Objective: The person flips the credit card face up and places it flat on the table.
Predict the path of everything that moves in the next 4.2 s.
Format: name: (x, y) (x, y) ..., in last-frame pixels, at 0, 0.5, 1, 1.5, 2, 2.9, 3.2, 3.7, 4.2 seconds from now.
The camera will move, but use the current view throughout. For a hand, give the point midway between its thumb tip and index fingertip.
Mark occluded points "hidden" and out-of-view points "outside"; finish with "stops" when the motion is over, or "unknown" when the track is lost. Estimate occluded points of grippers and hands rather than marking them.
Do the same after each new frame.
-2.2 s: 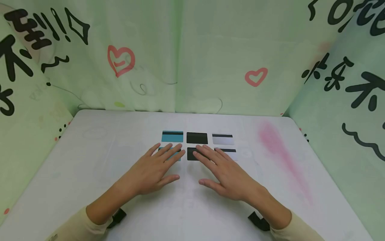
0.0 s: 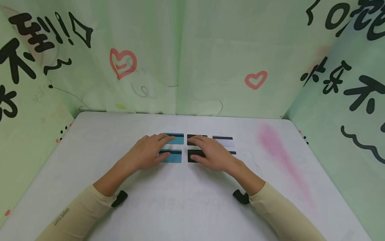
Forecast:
left hand: (178, 146) (176, 141) (174, 139) (173, 137) (173, 136) (173, 138) stops

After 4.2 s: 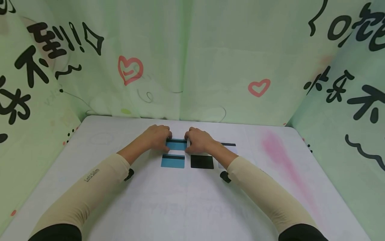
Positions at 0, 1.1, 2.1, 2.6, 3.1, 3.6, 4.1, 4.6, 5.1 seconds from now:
blue credit card: (176, 145) (176, 145) (178, 144) (179, 142) (182, 142) (186, 143) stops
right hand: (191, 144) (191, 145) (192, 143) (193, 141) (195, 139) (199, 139) (200, 136) (197, 134) (194, 134)

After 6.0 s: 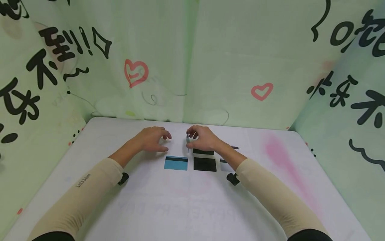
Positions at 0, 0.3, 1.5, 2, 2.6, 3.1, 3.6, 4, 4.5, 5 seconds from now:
blue credit card: (187, 139) (188, 138) (183, 141) (182, 141) (181, 142) (181, 142) (180, 142) (179, 143) stops
left hand: (175, 144) (175, 143) (180, 139) (182, 140) (181, 141) (180, 140) (178, 140) (177, 142) stops

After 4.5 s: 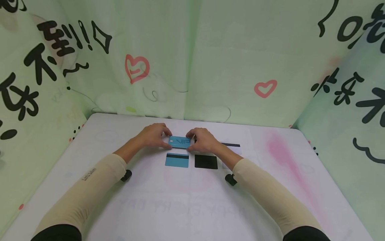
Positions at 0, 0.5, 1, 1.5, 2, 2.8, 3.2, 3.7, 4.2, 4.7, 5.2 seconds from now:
left hand: (177, 141) (178, 142) (177, 142) (177, 142) (178, 142) (177, 142) (177, 142) (177, 144) (176, 151) (176, 159) (175, 160)
right hand: (192, 142) (192, 143) (192, 143) (192, 143) (192, 143) (193, 143) (193, 142) (193, 142) (193, 147) (191, 158) (191, 160)

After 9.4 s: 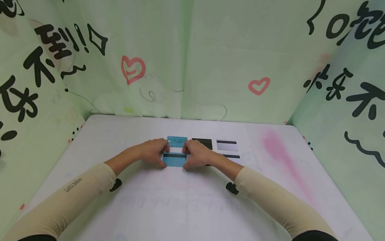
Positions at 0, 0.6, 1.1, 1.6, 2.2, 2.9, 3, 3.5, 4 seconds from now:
blue credit card: (174, 160) (174, 160) (174, 158) (175, 157) (178, 155) (187, 154) (188, 154) (189, 154) hidden
right hand: (189, 159) (187, 159) (187, 157) (189, 155) (191, 152) (197, 150) (198, 149) (198, 148) (193, 149)

